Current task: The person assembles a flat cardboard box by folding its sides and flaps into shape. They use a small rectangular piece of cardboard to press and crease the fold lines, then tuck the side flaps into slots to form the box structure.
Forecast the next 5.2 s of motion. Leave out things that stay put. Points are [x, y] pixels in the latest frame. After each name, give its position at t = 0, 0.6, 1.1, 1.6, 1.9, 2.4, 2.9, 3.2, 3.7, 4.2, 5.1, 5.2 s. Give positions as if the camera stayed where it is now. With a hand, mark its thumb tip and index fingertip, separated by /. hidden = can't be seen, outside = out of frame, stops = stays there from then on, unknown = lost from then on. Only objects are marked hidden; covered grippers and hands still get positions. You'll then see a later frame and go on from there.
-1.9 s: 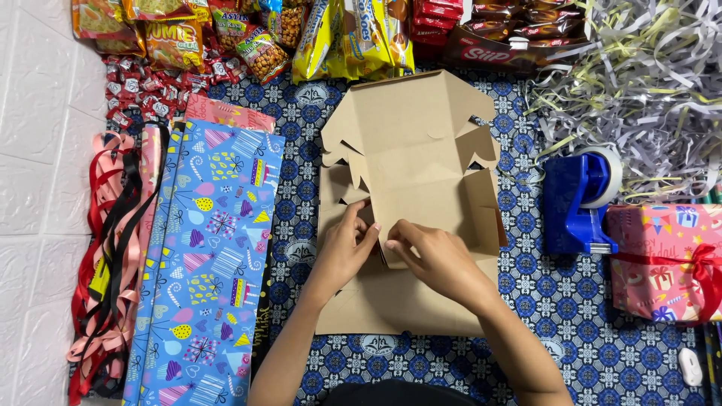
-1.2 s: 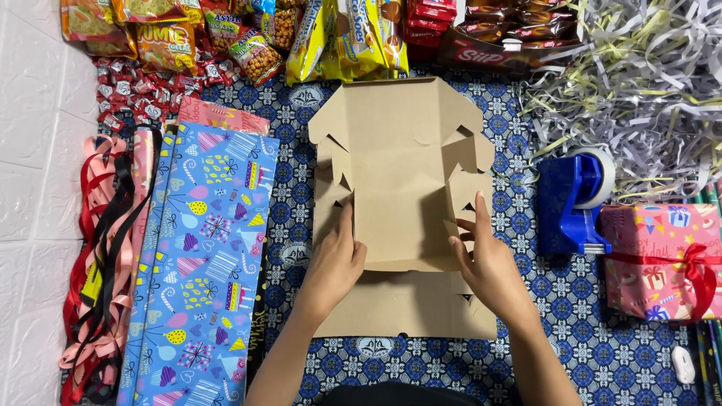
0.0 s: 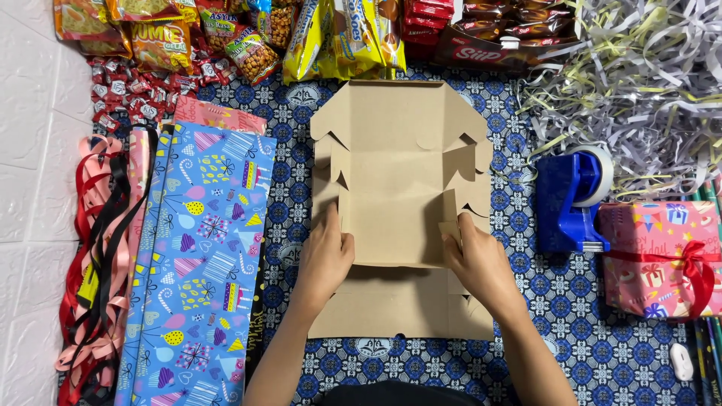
brown die-cut cardboard box: [396, 179] [394, 181] [386, 181] [385, 179] [384, 179] [382, 185] [381, 188] stops
left hand: [342, 239]/[337, 208] [369, 223]/[349, 186] [441, 230]/[441, 210] [439, 215]/[462, 186] [443, 210]/[450, 207] [454, 209]/[458, 207] [461, 208]/[460, 202] [463, 208]/[463, 206] [462, 209]/[462, 212] [461, 205]/[464, 207] [469, 200]/[475, 189] [457, 200]/[463, 184]
right hand: [448, 240]/[458, 237] [464, 233]/[467, 213] [474, 236]/[474, 220] [467, 235]/[466, 225] [468, 234]/[462, 220] [477, 239]/[471, 227] [484, 232]/[479, 215] [472, 227]/[481, 229] [463, 224]/[481, 231] [480, 228]/[478, 228] [466, 228]/[479, 242] [460, 233]/[476, 249]

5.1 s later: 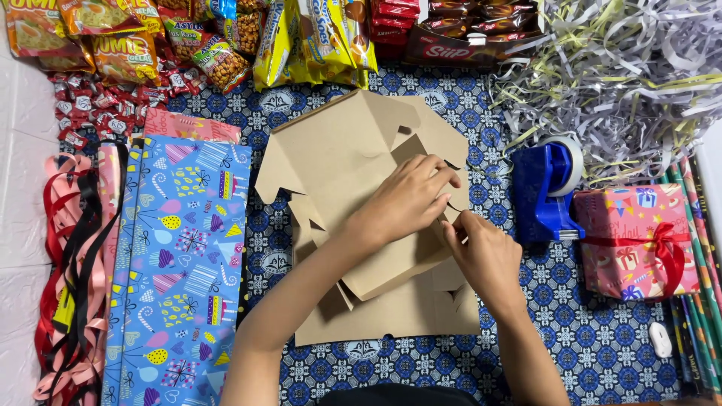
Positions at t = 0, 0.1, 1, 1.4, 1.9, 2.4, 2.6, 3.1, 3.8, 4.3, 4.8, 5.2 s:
brown die-cut cardboard box: [361, 191] [361, 193] [380, 198] stops
left hand: [446, 198]/[450, 186] [432, 199]/[437, 182] [327, 250]/[317, 199] [332, 265]/[311, 222] [337, 262]/[326, 245] [332, 262]/[318, 222] [331, 261]/[330, 224] [333, 260]/[325, 219] [343, 249]/[322, 229] [359, 219]/[334, 180] [370, 224]/[358, 193] [349, 205]/[341, 181]
right hand: [445, 225]/[458, 238] [439, 230]/[456, 245] [451, 259]/[454, 234] [441, 260]/[450, 235] [449, 262]/[454, 245] [439, 258]/[453, 237] [447, 256]/[452, 252] [441, 256]/[453, 249] [434, 248]/[448, 233] [428, 217]/[443, 179] [401, 219]/[417, 180] [419, 210]/[432, 177]

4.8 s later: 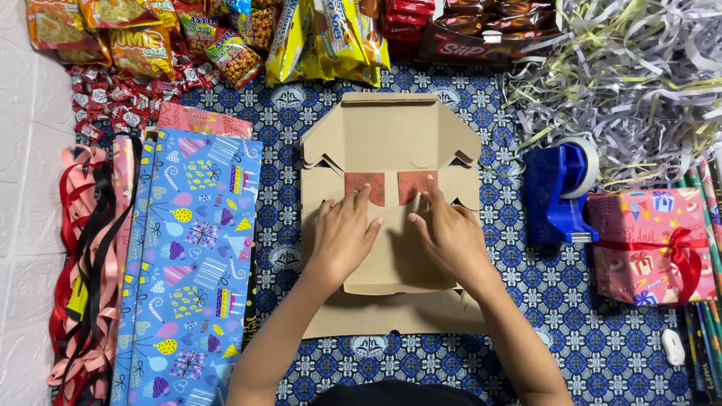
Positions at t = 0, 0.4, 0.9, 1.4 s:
left hand: [380, 221]/[368, 189] [359, 201]/[352, 177] [360, 195]/[344, 178] [355, 190]/[333, 168]
right hand: [411, 216]/[428, 178] [430, 207]/[443, 175] [437, 191]/[445, 170] [439, 194]/[446, 167]

